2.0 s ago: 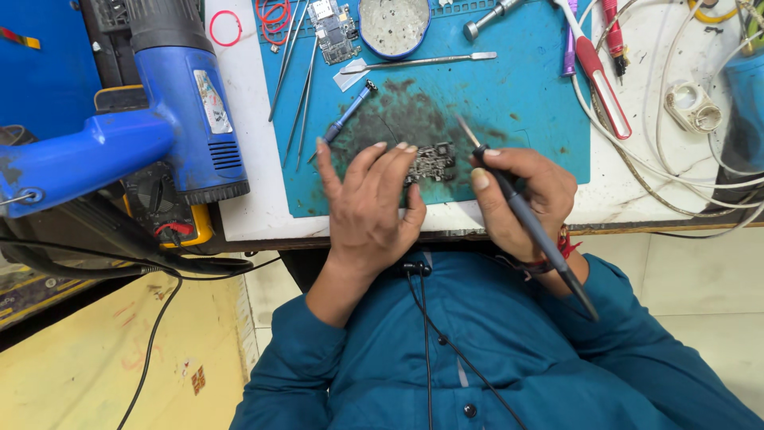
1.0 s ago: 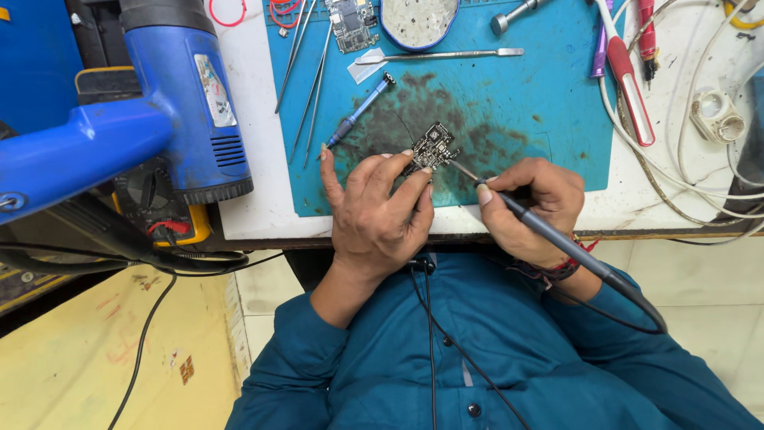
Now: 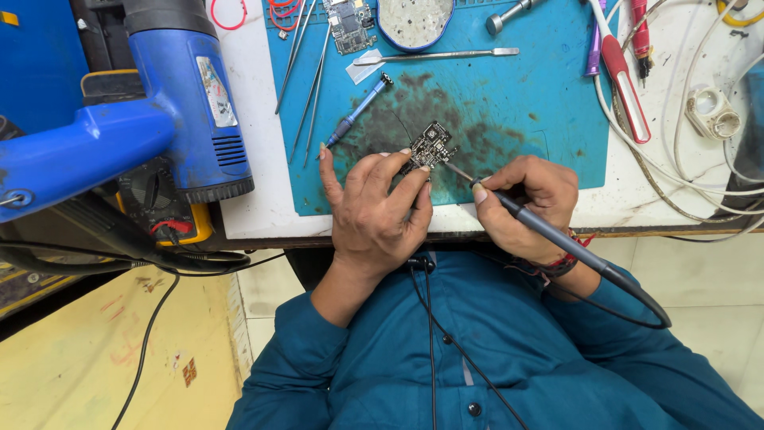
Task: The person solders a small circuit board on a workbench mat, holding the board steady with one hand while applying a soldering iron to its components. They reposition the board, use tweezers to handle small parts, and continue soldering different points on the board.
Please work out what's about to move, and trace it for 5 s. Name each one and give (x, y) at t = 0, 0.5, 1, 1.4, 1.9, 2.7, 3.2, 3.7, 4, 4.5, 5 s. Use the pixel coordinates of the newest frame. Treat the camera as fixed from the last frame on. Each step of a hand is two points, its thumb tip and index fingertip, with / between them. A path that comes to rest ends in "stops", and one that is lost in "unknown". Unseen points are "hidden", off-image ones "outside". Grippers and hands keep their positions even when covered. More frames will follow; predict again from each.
metal tweezers: (315, 88) (315, 88) (315, 88) (315, 88) (315, 88) (315, 88) (300, 79) (313, 135) (291, 124) (296, 94) (337, 29)
blue precision screwdriver: (356, 112) (356, 112) (356, 112) (356, 112) (356, 112) (356, 112) (356, 112) (356, 112) (335, 74) (308, 62) (308, 62)
right hand: (482, 186)/(494, 185) (483, 183)/(495, 184) (481, 183)/(493, 184) (480, 183)/(491, 184) (478, 184)/(489, 183) (479, 172)/(495, 163) (476, 175)/(491, 165) stops

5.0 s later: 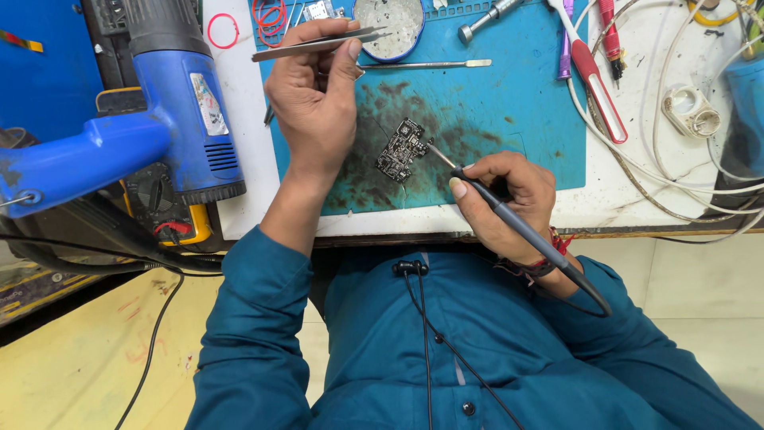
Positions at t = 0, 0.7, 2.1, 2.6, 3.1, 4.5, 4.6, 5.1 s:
metal tweezers: (320, 44) (310, 48) (342, 157) (373, 166) stops
left hand: (353, 44)/(342, 25) (344, 44)/(332, 28) (379, 153)/(371, 142) (398, 163)/(395, 153) stops

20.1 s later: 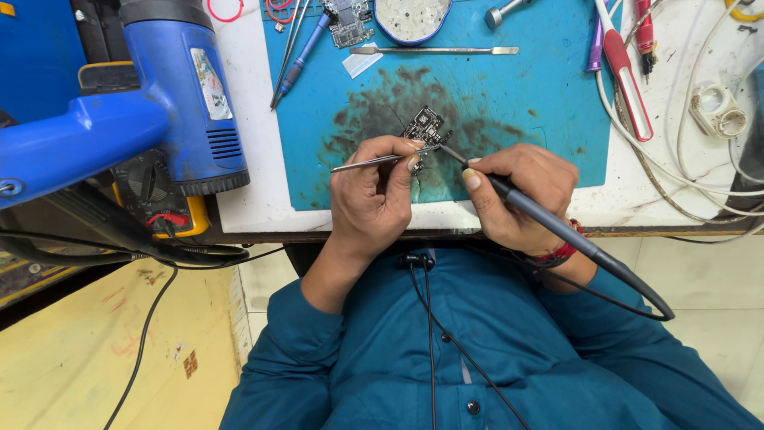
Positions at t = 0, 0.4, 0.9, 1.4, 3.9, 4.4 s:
grey soldering iron: (531, 208) (530, 208) (531, 208) (529, 208) (513, 214) (512, 216)
right hand: (467, 170)/(480, 167) (466, 171)/(479, 167) (466, 170)/(479, 166) (463, 169)/(476, 167) (452, 174)/(467, 160) (452, 176)/(467, 160)

